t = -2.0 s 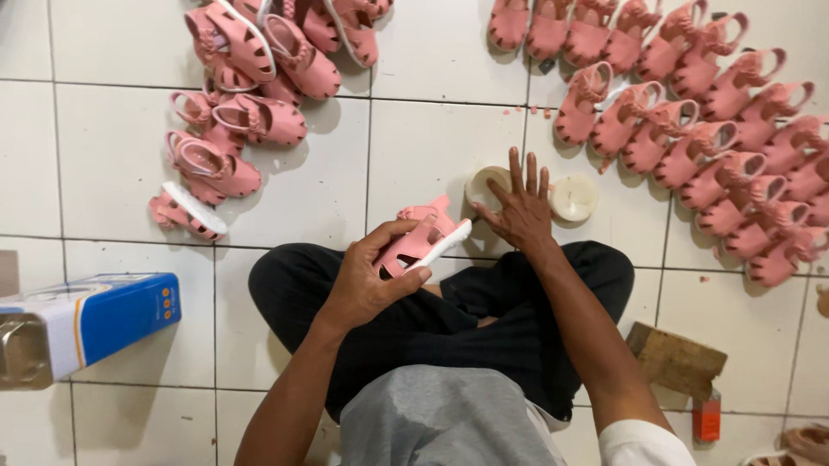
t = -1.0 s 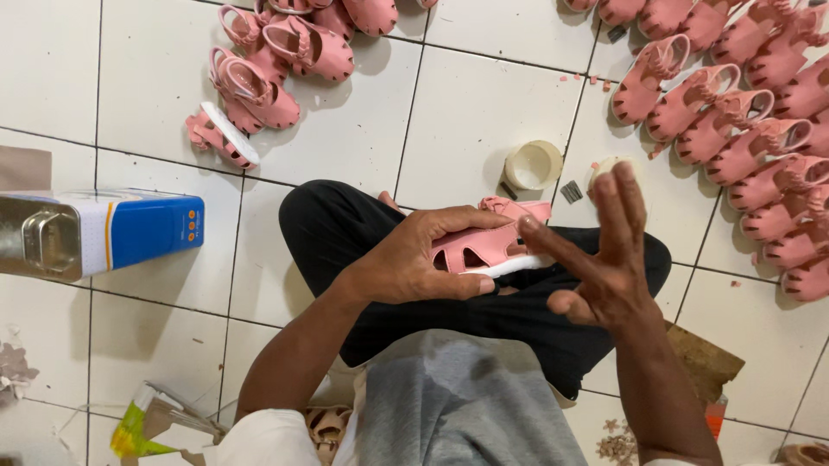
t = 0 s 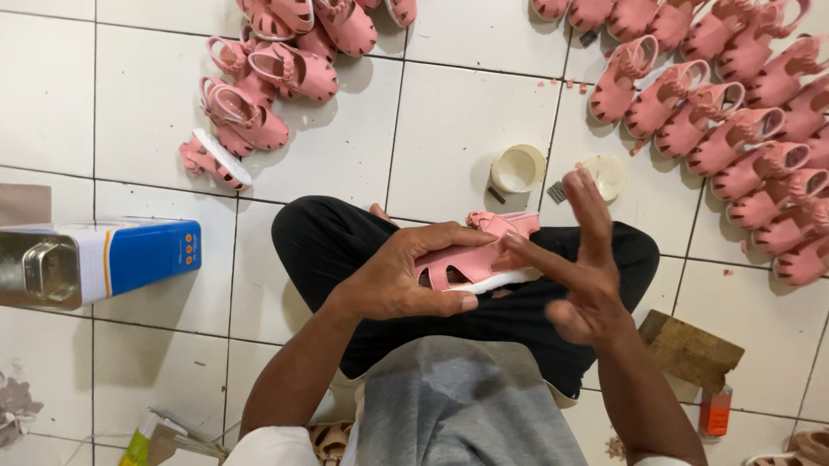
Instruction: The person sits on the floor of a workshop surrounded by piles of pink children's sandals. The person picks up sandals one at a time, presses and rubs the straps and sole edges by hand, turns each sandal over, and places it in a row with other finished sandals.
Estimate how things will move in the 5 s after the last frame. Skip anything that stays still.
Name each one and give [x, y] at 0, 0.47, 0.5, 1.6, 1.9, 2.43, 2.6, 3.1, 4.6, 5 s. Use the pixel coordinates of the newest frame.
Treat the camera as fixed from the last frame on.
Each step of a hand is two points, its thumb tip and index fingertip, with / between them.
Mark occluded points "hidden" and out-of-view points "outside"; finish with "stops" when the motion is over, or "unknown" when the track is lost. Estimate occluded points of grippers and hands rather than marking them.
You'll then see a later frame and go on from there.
pink sandal with white sole: [477, 256] [471, 252] [470, 251] [479, 204] [485, 192] [458, 146] [457, 118] [490, 100] [488, 119] [498, 128]
left hand: [469, 307]/[492, 243] [470, 277]/[471, 255] [468, 266]/[464, 253] [429, 172]/[453, 163] [454, 159]/[463, 146] [438, 116]/[438, 102] [430, 85]/[437, 79] [467, 70]/[476, 62] [461, 83]/[474, 77] [484, 94]/[490, 89]
right hand: [566, 302]/[530, 230] [513, 248]/[547, 181] [512, 247]/[550, 180] [520, 215]/[575, 180] [523, 214]/[575, 199] [541, 188]/[567, 152] [527, 187]/[557, 148] [515, 195]/[565, 139] [539, 198]/[533, 165] [534, 188]/[530, 180]

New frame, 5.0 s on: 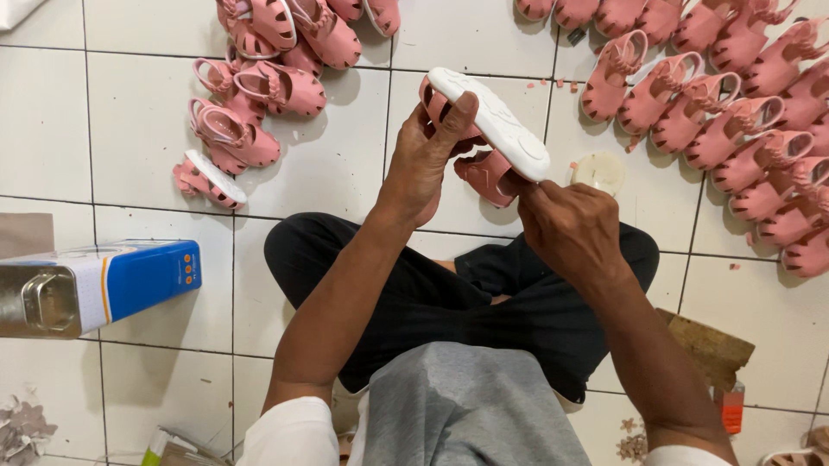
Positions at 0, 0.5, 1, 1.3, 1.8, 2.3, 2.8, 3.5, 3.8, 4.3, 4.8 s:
pink sandal with white sole: [483, 135] [489, 138] [467, 135] [468, 137] [486, 145] [493, 168] [514, 200] [473, 187] [506, 140] [572, 59] [574, 58]
left hand: [465, 103]/[474, 95] [470, 112]/[476, 99] [442, 102]/[454, 95] [443, 108]/[456, 99] [469, 122]/[474, 106] [461, 138]/[478, 140] [506, 253]/[509, 212] [433, 181]/[466, 179] [470, 142]/[493, 144] [455, 141]/[460, 145] [423, 35]/outside
right hand: [525, 193]/[521, 186] [536, 205]/[526, 190] [499, 192]/[509, 183] [512, 205]/[521, 192] [528, 203]/[514, 190] [510, 219]/[530, 193] [545, 188]/[578, 130] [497, 227]/[531, 184] [485, 197]/[507, 151] [546, 94]/[552, 46] [552, 105]/[582, 52]

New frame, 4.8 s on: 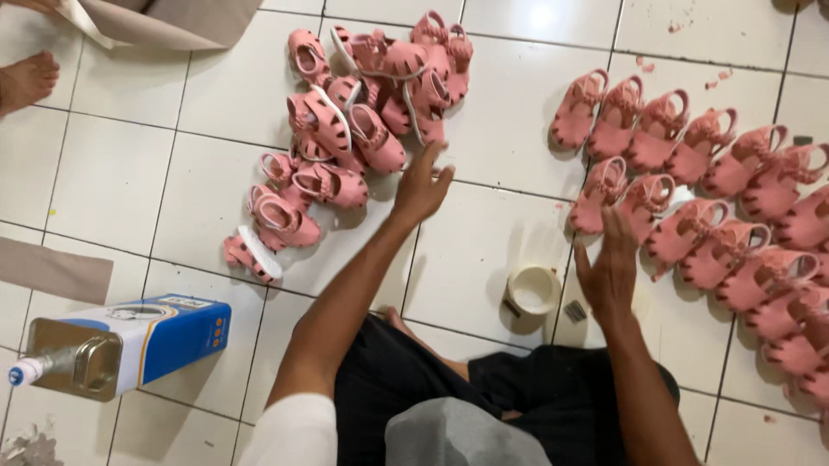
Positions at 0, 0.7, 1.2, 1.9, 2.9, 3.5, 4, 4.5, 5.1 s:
pink sandal with white sole: [425, 110] [470, 164] [483, 331] [536, 355] [503, 321] [476, 328] [465, 319] [496, 375] [498, 404]
left hand: [460, 164]/[453, 135] [451, 179]/[447, 161] [459, 326]/[474, 292] [536, 368]/[540, 337] [506, 369]/[509, 323] [477, 378]/[482, 326] [463, 370]/[465, 317] [483, 433]/[512, 366] outside/[518, 400]
right hand: [574, 237]/[604, 200] [517, 259]/[562, 215] [527, 332]/[554, 274] [571, 374]/[622, 323] [533, 326]/[561, 277] [517, 284]/[532, 257] [499, 280]/[518, 271] outside/[547, 378] outside/[541, 407]

